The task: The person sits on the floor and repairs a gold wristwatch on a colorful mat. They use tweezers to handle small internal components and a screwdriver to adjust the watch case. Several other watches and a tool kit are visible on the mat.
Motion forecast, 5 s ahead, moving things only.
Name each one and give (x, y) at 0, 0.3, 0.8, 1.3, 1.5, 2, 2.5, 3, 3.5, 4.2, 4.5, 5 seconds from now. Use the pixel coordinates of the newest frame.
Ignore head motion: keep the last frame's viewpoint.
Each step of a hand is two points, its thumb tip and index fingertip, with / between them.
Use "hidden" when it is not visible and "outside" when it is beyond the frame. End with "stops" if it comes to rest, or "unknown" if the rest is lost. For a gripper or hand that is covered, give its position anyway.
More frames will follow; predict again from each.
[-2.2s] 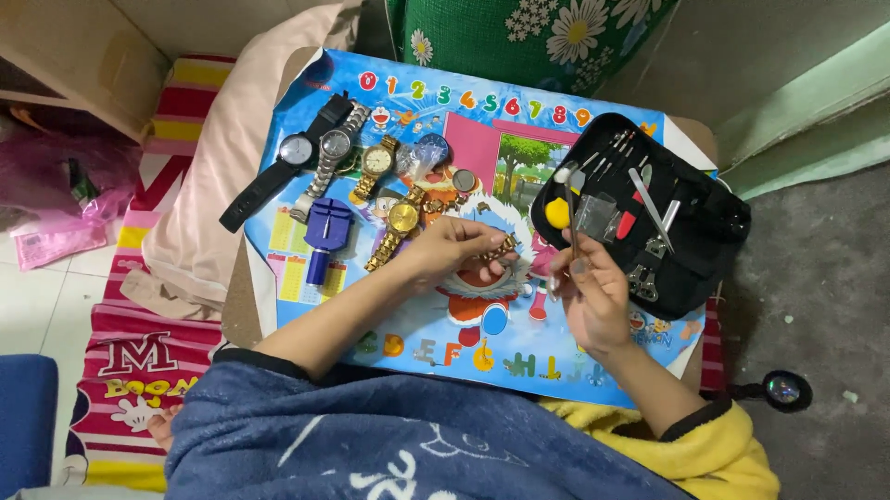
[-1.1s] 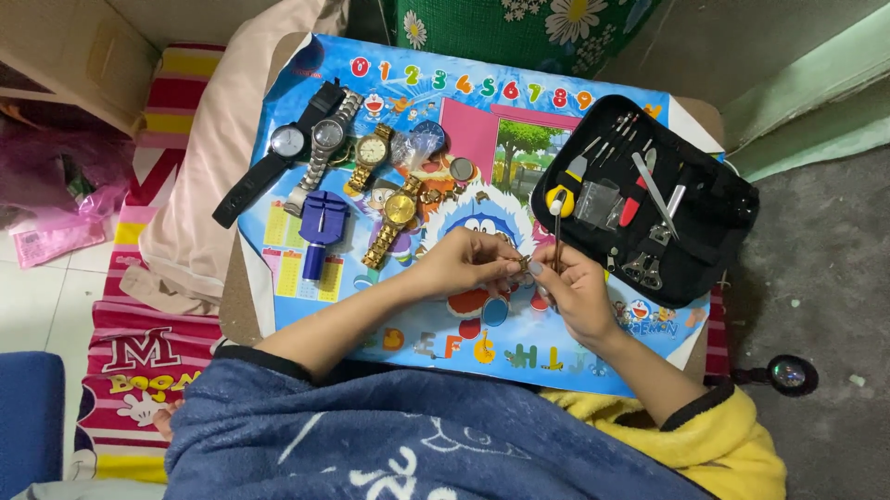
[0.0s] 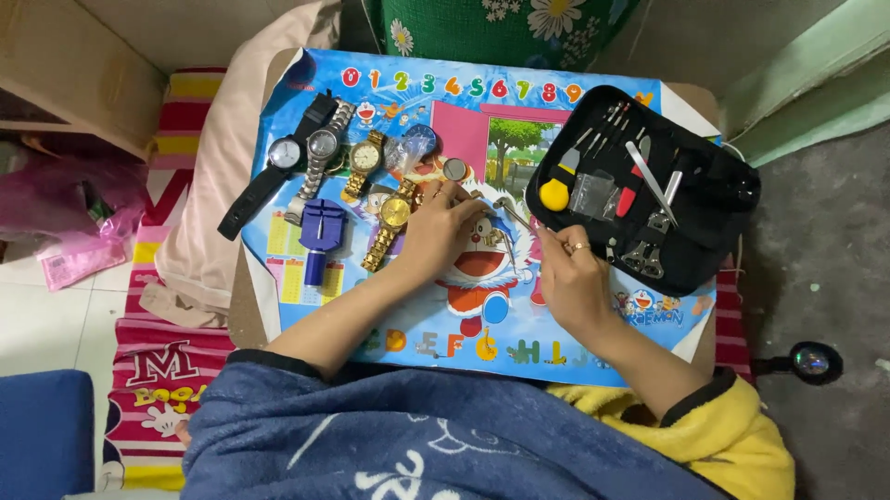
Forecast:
small metal watch hammer: (526, 224) (524, 221) (517, 228) (520, 227) (520, 229) (528, 230) (519, 236) (525, 228) (529, 227) (542, 238) (595, 191) (605, 207)
gold metal watch band: (503, 239) (502, 238) (501, 241) (503, 240) (502, 242) (503, 242) (503, 242) (502, 242) (502, 241) (491, 245) (475, 245) (479, 240)
left hand: (479, 213)/(484, 209) (482, 216)/(486, 212) (480, 216)/(484, 213) (482, 217)/(484, 214) (481, 219)/(485, 214) (481, 225)/(483, 216) (481, 227)/(483, 219) (480, 231)/(478, 213) (476, 223)/(478, 214) (486, 225)/(490, 233) (477, 210)/(477, 225) (471, 197)/(469, 210)
right hand: (547, 244)/(537, 229) (545, 245)/(538, 230) (544, 244)/(536, 234) (547, 242)/(542, 230) (545, 243)/(539, 234) (551, 243)/(548, 235) (542, 245)/(535, 237) (547, 246)/(542, 234) (548, 245)/(544, 236) (546, 247)/(537, 241) (605, 215)/(594, 202) (501, 255)/(508, 248)

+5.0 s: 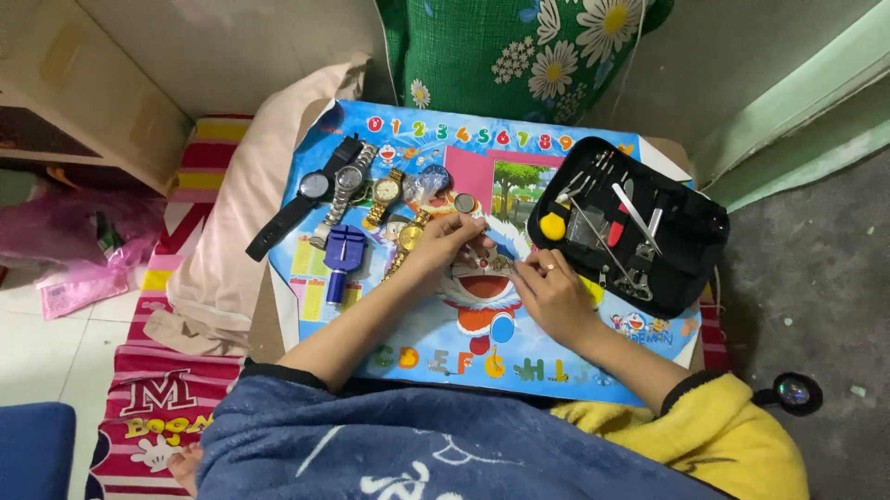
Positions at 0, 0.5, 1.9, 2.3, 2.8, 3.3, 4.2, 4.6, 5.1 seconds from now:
left hand: (483, 220)/(481, 233) (489, 223)/(489, 230) (490, 234)/(490, 237) (491, 240)/(490, 242) (493, 238)/(492, 239) (501, 237)/(498, 237) (499, 251)/(502, 243) stops
right hand: (510, 274)/(516, 267) (514, 243)/(510, 238) (510, 247)/(502, 241) (510, 250)/(500, 245) (516, 249)/(503, 240) (518, 246)/(506, 238) (512, 240)/(505, 239) (510, 243)/(507, 244) (509, 248)/(505, 245)

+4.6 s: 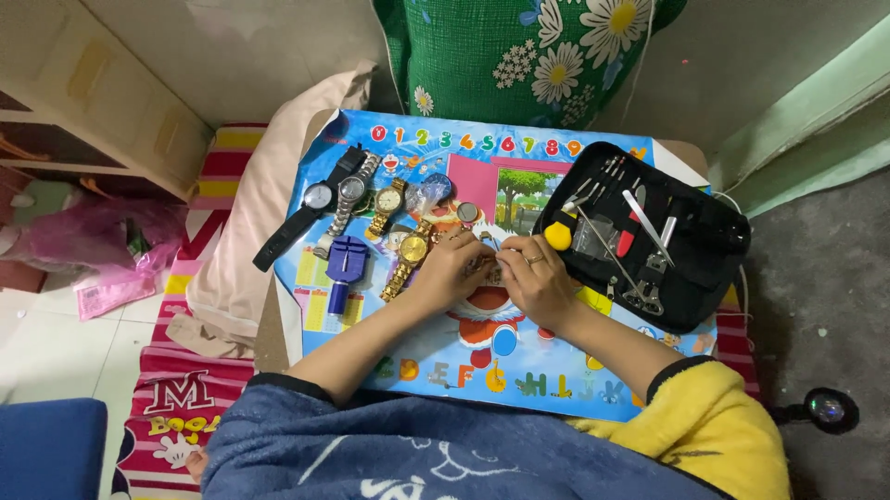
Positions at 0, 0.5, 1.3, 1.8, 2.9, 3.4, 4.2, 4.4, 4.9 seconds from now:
gold metal watch band: (491, 268) (488, 270) (484, 263) (483, 267) (488, 271) (486, 272) (485, 264) (487, 259) (443, 222)
left hand: (489, 268)/(493, 257) (489, 267)/(492, 260) (487, 264)/(492, 264) (480, 258)/(490, 265) (490, 260)/(495, 271) (487, 269)/(493, 274) (485, 249)/(485, 270) (494, 270)/(493, 266) (462, 224)/(460, 232)

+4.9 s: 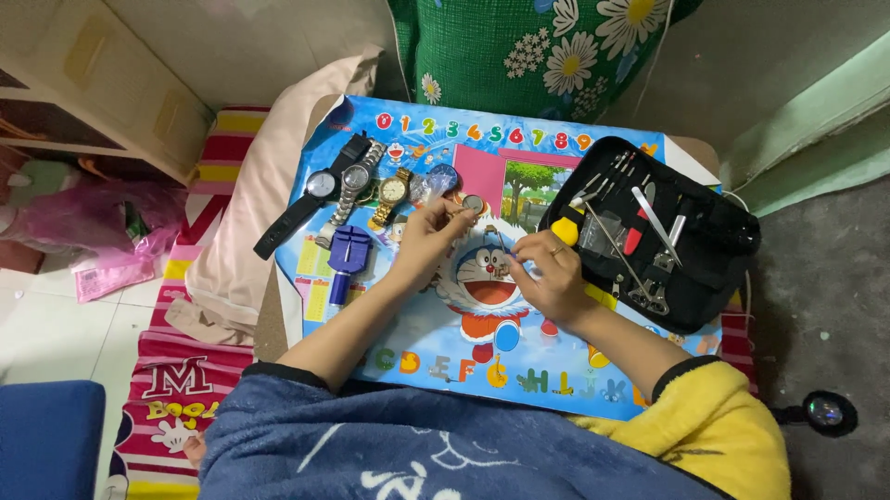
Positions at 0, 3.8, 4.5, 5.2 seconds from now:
left hand: (472, 214)/(469, 222) (470, 210)/(475, 207) (478, 209)/(479, 203) (470, 195)/(470, 189)
right hand: (508, 253)/(515, 262) (516, 445)/(471, 462) (491, 441)/(447, 458) (478, 314)/(487, 312)

